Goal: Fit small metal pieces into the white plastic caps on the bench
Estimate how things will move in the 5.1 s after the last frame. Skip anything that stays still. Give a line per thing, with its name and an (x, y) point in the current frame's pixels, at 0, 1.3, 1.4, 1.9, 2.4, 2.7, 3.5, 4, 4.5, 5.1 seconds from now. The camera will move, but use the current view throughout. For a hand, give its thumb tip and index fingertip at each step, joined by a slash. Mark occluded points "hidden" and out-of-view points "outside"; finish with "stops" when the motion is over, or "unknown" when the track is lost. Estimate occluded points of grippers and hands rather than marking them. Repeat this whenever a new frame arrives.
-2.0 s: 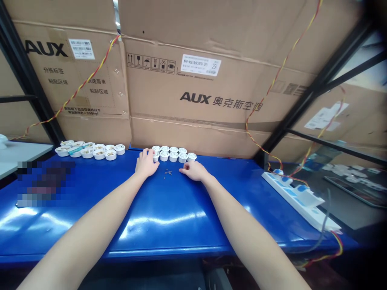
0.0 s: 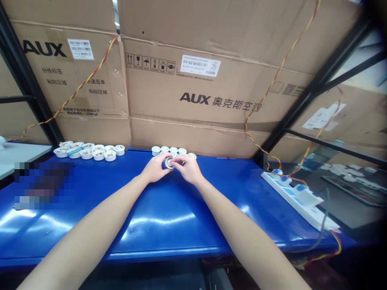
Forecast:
white plastic cap: (169, 163) (172, 164) (172, 165) (194, 169) (218, 173) stops
white plastic cap: (164, 156) (164, 156) (164, 156) (164, 156) (160, 159) (160, 159) (160, 159) (161, 161) (161, 161) (170, 162)
left hand: (173, 169)/(173, 158) (174, 172)/(175, 157) (173, 171)/(175, 155) (167, 163)/(168, 153) (162, 163)/(161, 159) (162, 163)/(161, 157) (162, 163)/(162, 156) (164, 166)/(164, 157) (163, 166)/(164, 157) (169, 167)/(174, 158)
right hand: (171, 163)/(171, 164) (171, 169)/(174, 161) (170, 171)/(171, 160) (190, 171)/(190, 167) (185, 166)/(184, 164) (172, 170)/(170, 170) (176, 168)/(175, 169) (178, 169)/(177, 170) (178, 168)/(178, 171) (174, 160)/(174, 164)

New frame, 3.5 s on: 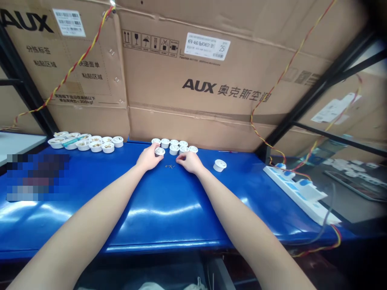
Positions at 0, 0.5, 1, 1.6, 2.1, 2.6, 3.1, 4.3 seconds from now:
white plastic cap: (160, 151) (161, 154) (161, 154) (170, 155) (172, 155) (173, 155) (202, 152) (217, 163)
white plastic cap: (174, 150) (174, 150) (174, 150) (174, 150) (174, 150) (174, 150) (174, 150) (164, 154)
left hand: (162, 156)/(162, 148) (164, 159)/(164, 149) (163, 159)/(164, 149) (169, 160)/(174, 150) (174, 161)/(176, 151) (174, 160)/(176, 149) (169, 157)/(172, 148) (165, 158)/(169, 151)
right hand: (176, 161)/(175, 161) (178, 162)/(177, 163) (179, 161)/(178, 164) (175, 153)/(174, 156) (173, 153)/(176, 154) (177, 149)/(175, 151) (194, 152)/(201, 150) (174, 166)/(171, 165)

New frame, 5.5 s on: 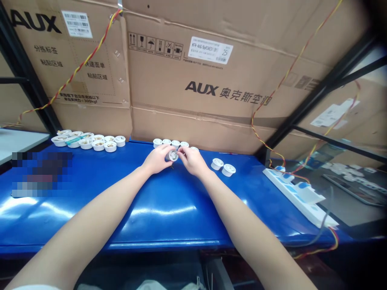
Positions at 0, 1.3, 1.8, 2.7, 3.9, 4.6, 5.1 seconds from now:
white plastic cap: (173, 155) (175, 154) (195, 152) (211, 162) stops
white plastic cap: (185, 151) (185, 151) (185, 151) (174, 154) (168, 155) stops
right hand: (178, 153)/(177, 156) (171, 159)/(174, 149) (189, 157)/(194, 151) (179, 162)/(174, 149) (176, 169)/(173, 170) (176, 169)/(173, 169) (177, 164)/(175, 167)

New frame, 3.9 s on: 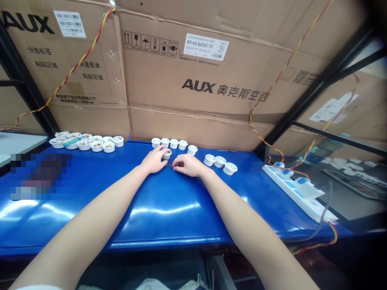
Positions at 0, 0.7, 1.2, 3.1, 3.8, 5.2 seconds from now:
white plastic cap: (166, 154) (167, 154) (166, 154) hidden (168, 152) (198, 159)
right hand: (175, 168)/(172, 169) (175, 168)/(172, 169) (175, 163)/(175, 166) (172, 157)/(171, 158) (174, 153)/(173, 154) (194, 158)/(198, 155)

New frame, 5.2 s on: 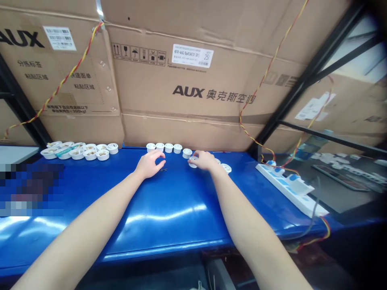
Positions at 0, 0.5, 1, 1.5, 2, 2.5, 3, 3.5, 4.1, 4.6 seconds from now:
white plastic cap: (187, 153) (180, 156) (162, 158) (161, 157) (161, 157) (161, 157) (161, 157) (165, 157) stops
white plastic cap: (193, 162) (204, 163) stops
left hand: (164, 161)/(165, 159) (159, 159)/(162, 153) (161, 162)/(162, 155) (162, 160)/(160, 154) (168, 164)/(171, 163) (168, 158)/(167, 158) (164, 162)/(162, 155) (164, 161)/(167, 150) stops
right hand: (189, 161)/(193, 158) (180, 162)/(179, 151) (168, 169)/(165, 170) (172, 166)/(170, 168) (169, 160)/(168, 164) (168, 157)/(167, 160) (171, 158)/(169, 160) (170, 156)/(168, 156) (168, 157)/(168, 158) (170, 153)/(171, 154)

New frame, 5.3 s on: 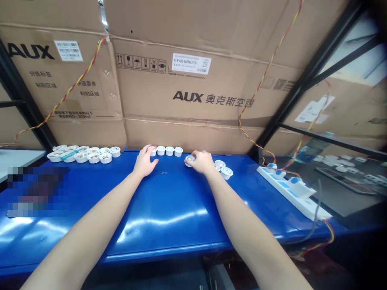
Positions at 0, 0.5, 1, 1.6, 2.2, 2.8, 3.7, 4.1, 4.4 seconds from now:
white plastic cap: (152, 151) (152, 155) (153, 158) (155, 158) (166, 163) (173, 158) (189, 161) (190, 160) hidden
left hand: (158, 160)/(157, 149) (155, 160)/(152, 156) (156, 160)/(155, 155) (157, 162)/(157, 153) (168, 168)/(171, 157) (170, 165)/(172, 153) (160, 157)/(158, 153) stops
right hand: (185, 160)/(191, 157) (174, 165)/(174, 163) (165, 175)/(165, 174) (170, 169)/(171, 170) (169, 162)/(170, 163) (166, 162)/(169, 153) (184, 165)/(186, 158) (187, 165)/(188, 157) (177, 162)/(176, 159)

